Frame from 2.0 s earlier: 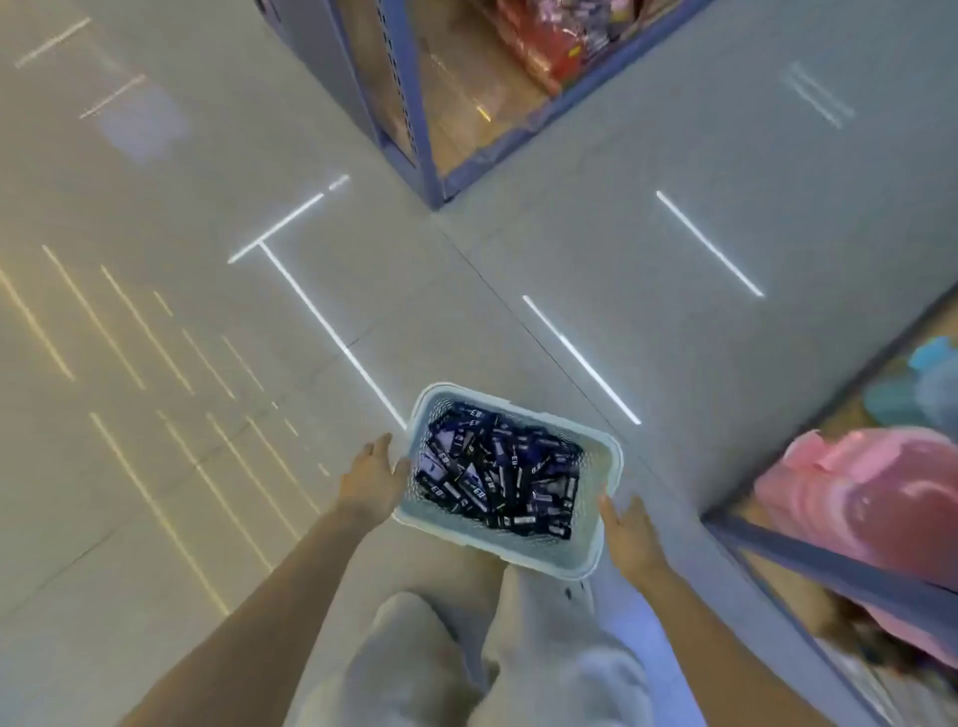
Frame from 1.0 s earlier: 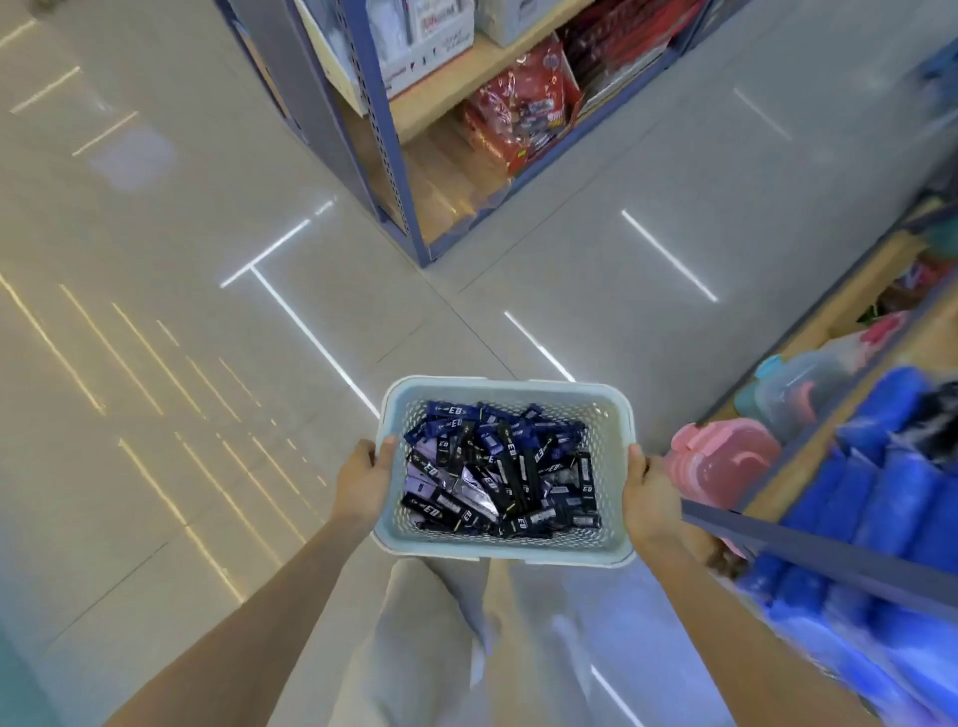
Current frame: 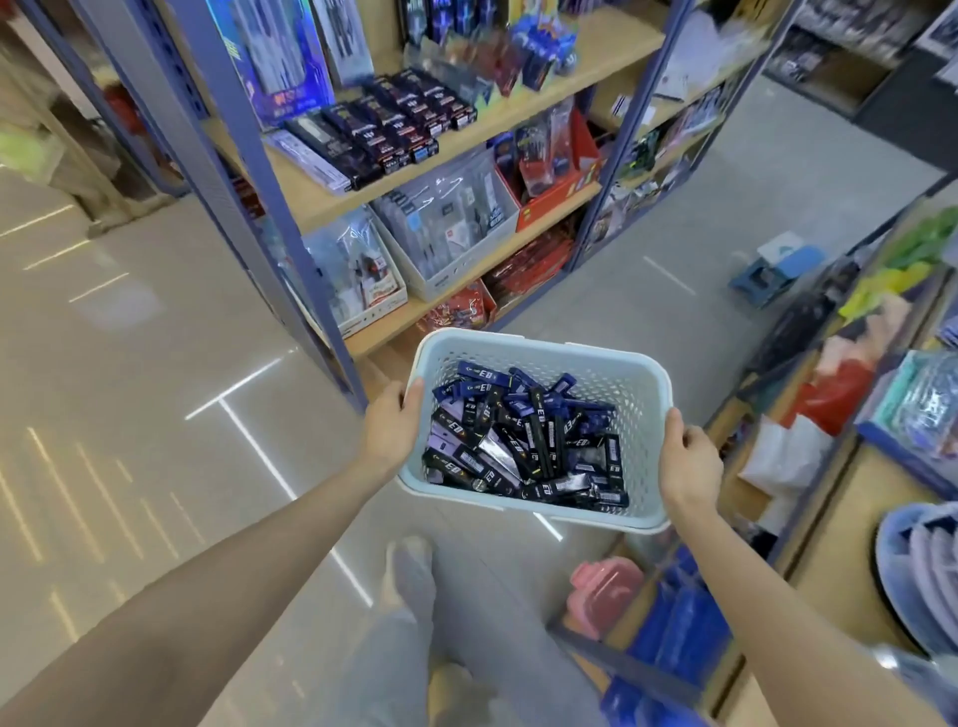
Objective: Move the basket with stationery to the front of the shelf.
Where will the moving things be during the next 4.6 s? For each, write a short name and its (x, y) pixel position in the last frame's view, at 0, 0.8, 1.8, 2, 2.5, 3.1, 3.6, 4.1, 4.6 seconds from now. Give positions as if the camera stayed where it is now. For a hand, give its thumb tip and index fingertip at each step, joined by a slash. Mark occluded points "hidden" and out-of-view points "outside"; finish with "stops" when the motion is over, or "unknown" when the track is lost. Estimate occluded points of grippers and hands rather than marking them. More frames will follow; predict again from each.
light blue plastic basket of pencil lead cases: (539, 432) (677, 292) (817, 134) (833, 113) (854, 66) (873, 42) (849, 31) (824, 32) (812, 46)
left hand: (418, 376)/(417, 408) (603, 226)/(591, 248) (755, 93)/(745, 109) (773, 76)/(765, 91) (797, 36)/(787, 54) (824, 16)/(816, 32) (804, 8)/(793, 34) (774, 17)/(774, 32) (773, 46)/(777, 62)
right hand: (680, 410)/(664, 448) (803, 308)/(775, 341) (918, 137)/(904, 160) (928, 113)/(916, 135) (936, 61)/(931, 75) (948, 34)/(939, 52) (908, 21)/(907, 32) (873, 11)/(861, 35) (838, 16)/(834, 38)

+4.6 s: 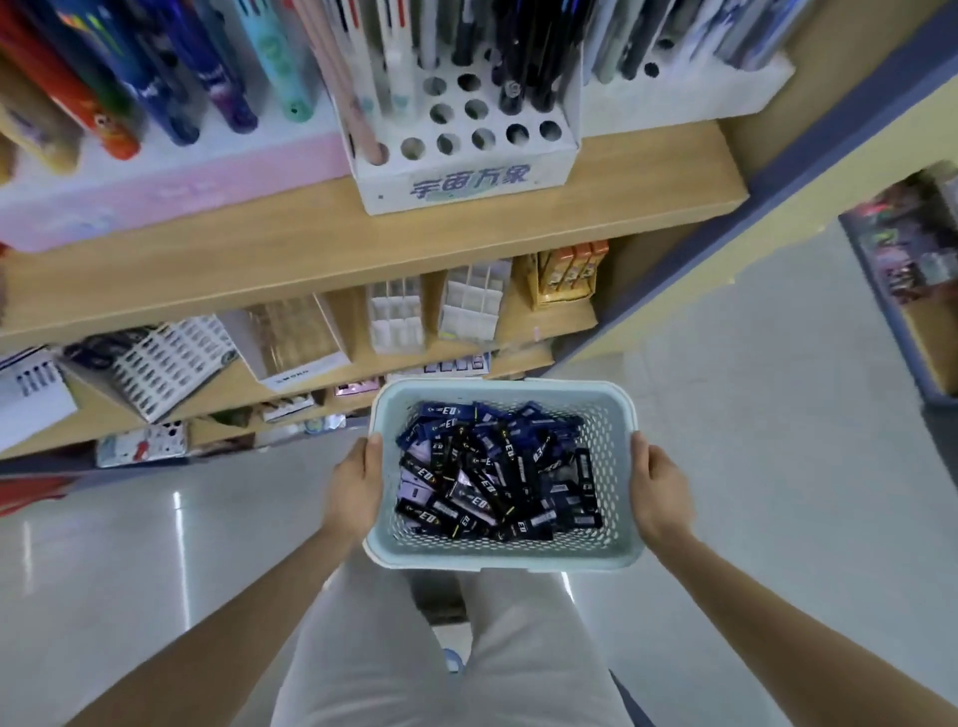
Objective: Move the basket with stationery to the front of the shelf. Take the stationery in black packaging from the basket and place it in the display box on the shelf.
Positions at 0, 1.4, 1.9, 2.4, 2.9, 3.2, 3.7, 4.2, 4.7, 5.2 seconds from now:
light blue plastic basket of pencil lead cases: (503, 474) (383, 485) (386, 487) (372, 487) stops
left hand: (373, 432)/(385, 465) (323, 491)/(333, 505) (327, 494)/(333, 505) (366, 494)/(364, 482) (381, 480)/(377, 473) (357, 488)/(357, 490) (367, 489)/(376, 490) (327, 495)/(334, 496) (326, 490)/(339, 489) (337, 496)/(343, 497)
right hand: (640, 431)/(625, 461) (442, 446)/(448, 458) (444, 449)/(450, 461) (401, 481)/(410, 463) (399, 482)/(403, 470) (394, 474)/(398, 466) (370, 491)/(372, 483) (382, 486)/(378, 456) (385, 482)/(380, 463) (381, 485)/(382, 476)

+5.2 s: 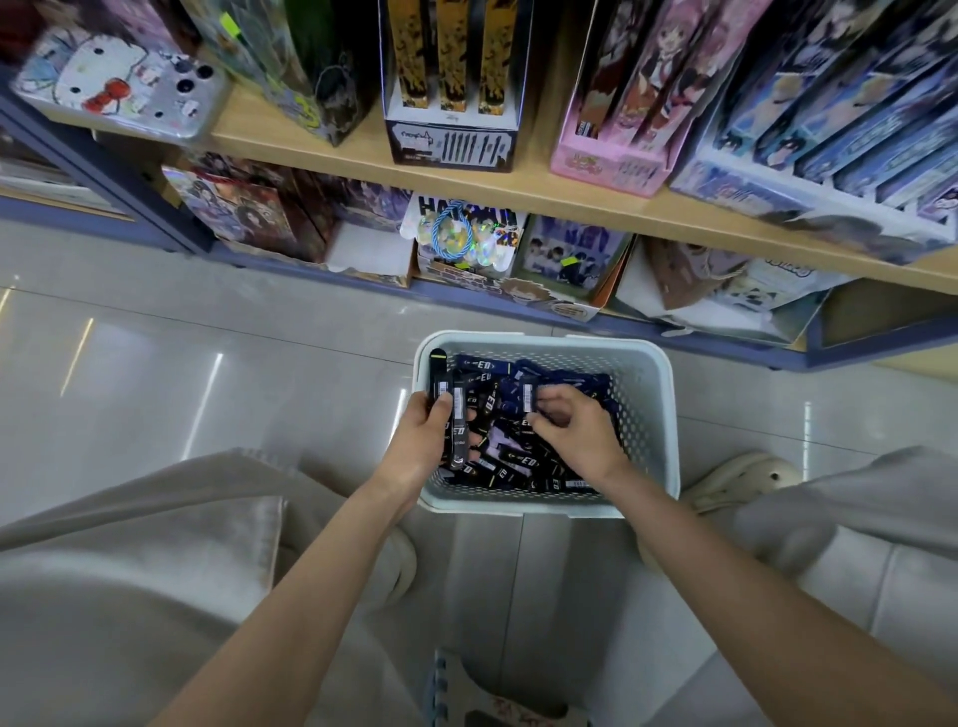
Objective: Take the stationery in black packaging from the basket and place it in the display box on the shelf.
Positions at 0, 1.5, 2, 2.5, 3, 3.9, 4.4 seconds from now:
blue pencil lead case: hidden (307, 39) outside outside outside outside outside
left hand: (444, 389)/(456, 398) outside outside outside outside outside outside
right hand: (527, 414)/(531, 397) outside unknown

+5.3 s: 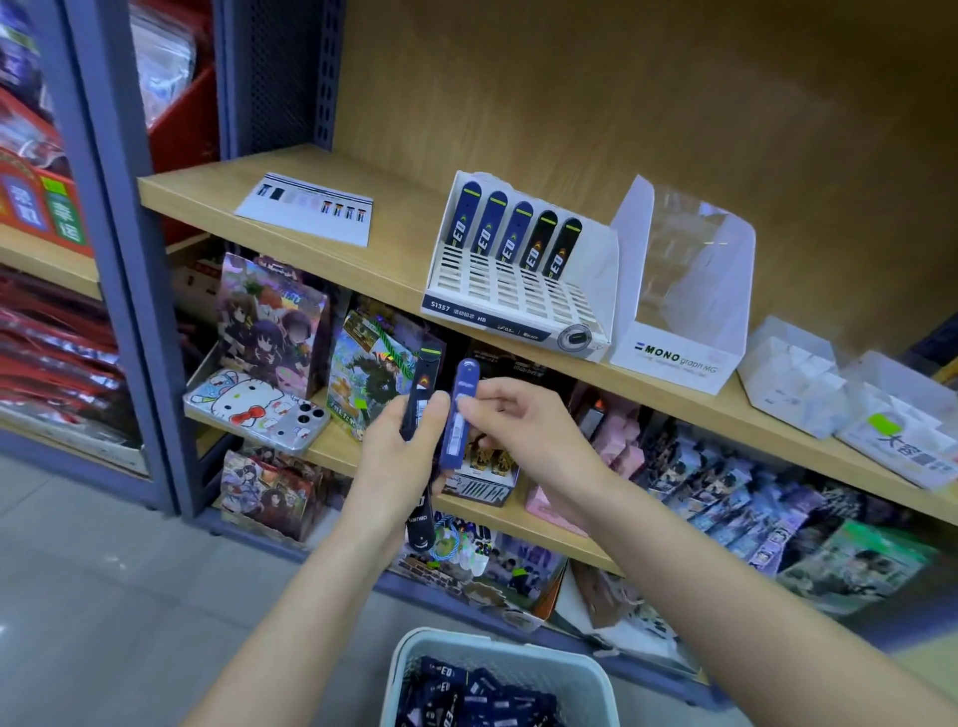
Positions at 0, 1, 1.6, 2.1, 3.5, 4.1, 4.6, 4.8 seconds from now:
blue pencil lead case: (460, 414) (511, 226) (468, 220) stops
black pencil lead case: (424, 387) (386, 368) (361, 356) (373, 369) (599, 252) (590, 258) stops
left hand: (440, 389)/(453, 412) (414, 389)/(416, 398) (388, 373)/(397, 381) (389, 371)/(406, 381) (435, 409)/(444, 441) (444, 401)/(446, 447) (431, 406)/(440, 436) (436, 403)/(450, 422)
right hand: (456, 403)/(452, 401) (527, 211)/(524, 205) (481, 191)/(461, 200) (482, 199)/(480, 178) (609, 224)/(613, 220) (595, 240)/(592, 230) (610, 229)/(603, 218) (601, 247)/(592, 233)

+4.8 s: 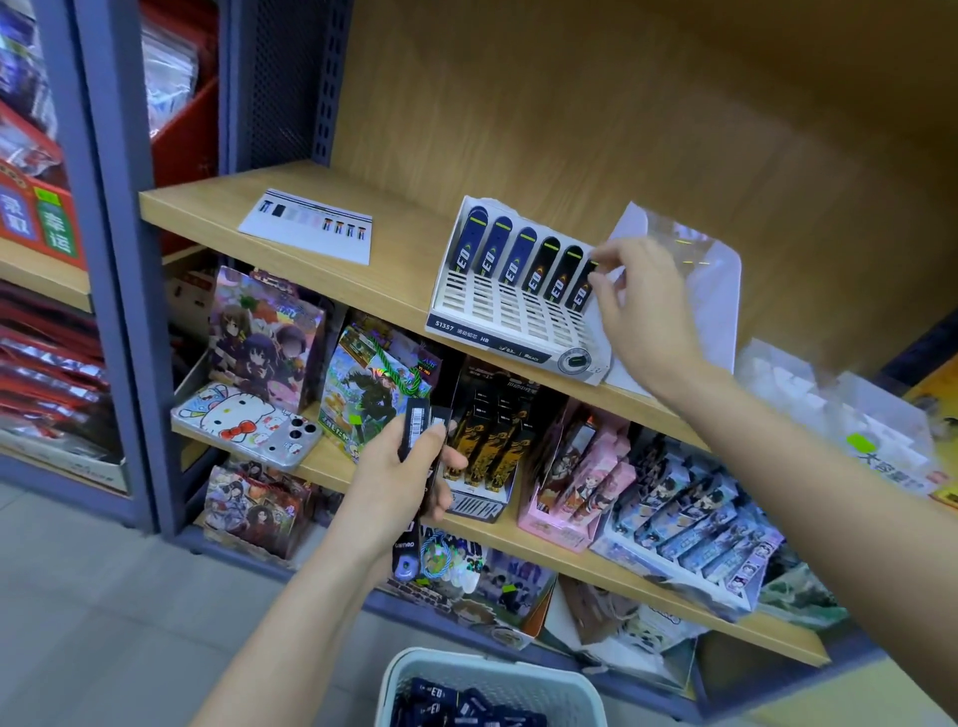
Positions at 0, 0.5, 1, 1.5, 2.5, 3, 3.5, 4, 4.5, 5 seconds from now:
black pencil lead case: (415, 430) (449, 478) (493, 448) (535, 426) (595, 286) stops
black pencil lead case: hidden hidden (428, 510) (438, 490) (445, 434) (446, 430) (438, 432) (444, 454) (467, 424) (484, 490)
left hand: (438, 421)/(452, 440) (438, 427)/(451, 451) (443, 430)/(447, 459) (466, 442)/(450, 454) (446, 430)/(448, 455) (450, 431)/(452, 455) (442, 432)/(442, 462) (431, 430)/(461, 459) (440, 409)/(458, 430) (458, 439)/(457, 425)
right hand: (599, 271)/(590, 257) (466, 427)/(466, 470) (496, 449)/(477, 432) (553, 410)/(552, 392) (609, 265)/(604, 258) (599, 268)/(596, 256) (602, 268)/(607, 254) (597, 260)/(592, 250) (484, 395)/(486, 393) (466, 473)/(476, 467)

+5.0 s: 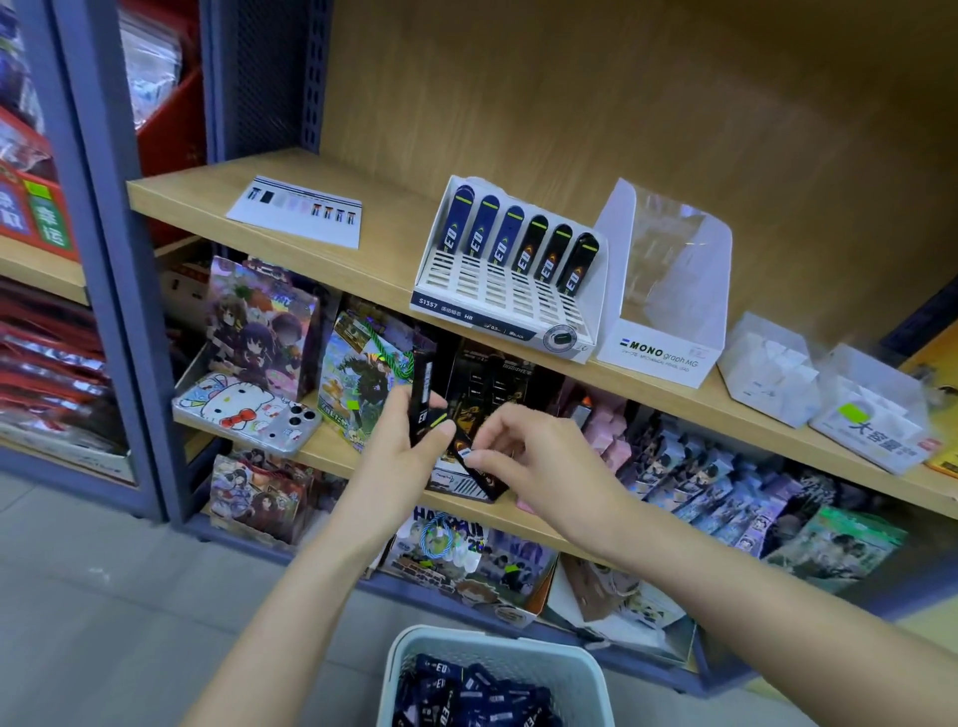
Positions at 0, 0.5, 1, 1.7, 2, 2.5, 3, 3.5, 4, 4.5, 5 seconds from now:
black pencil lead case: (473, 465) (571, 265) (566, 255) (552, 260) stops
black pencil lead case: (421, 396) (421, 387) (425, 386) (436, 389) (462, 388) (468, 423) (543, 428) (547, 243) (532, 249) stops
left hand: (449, 418)/(447, 404) (427, 394)/(433, 386) (431, 394)/(432, 387) (439, 396)/(443, 390) (443, 394)/(462, 397) (437, 392)/(449, 373) (472, 375)/(493, 361) (490, 344)/(499, 297) (484, 324)/(499, 295) (472, 327)/(472, 315) (431, 618)/(432, 601)
right hand: (457, 450)/(467, 443) (572, 258)/(590, 240) (583, 231)/(570, 232) (567, 239)/(565, 235) (524, 274)/(515, 286) (454, 454)/(479, 434) (526, 424)/(535, 382) (565, 217)/(552, 220) (535, 226)/(536, 212) (549, 227)/(546, 206) (513, 651)/(503, 644)

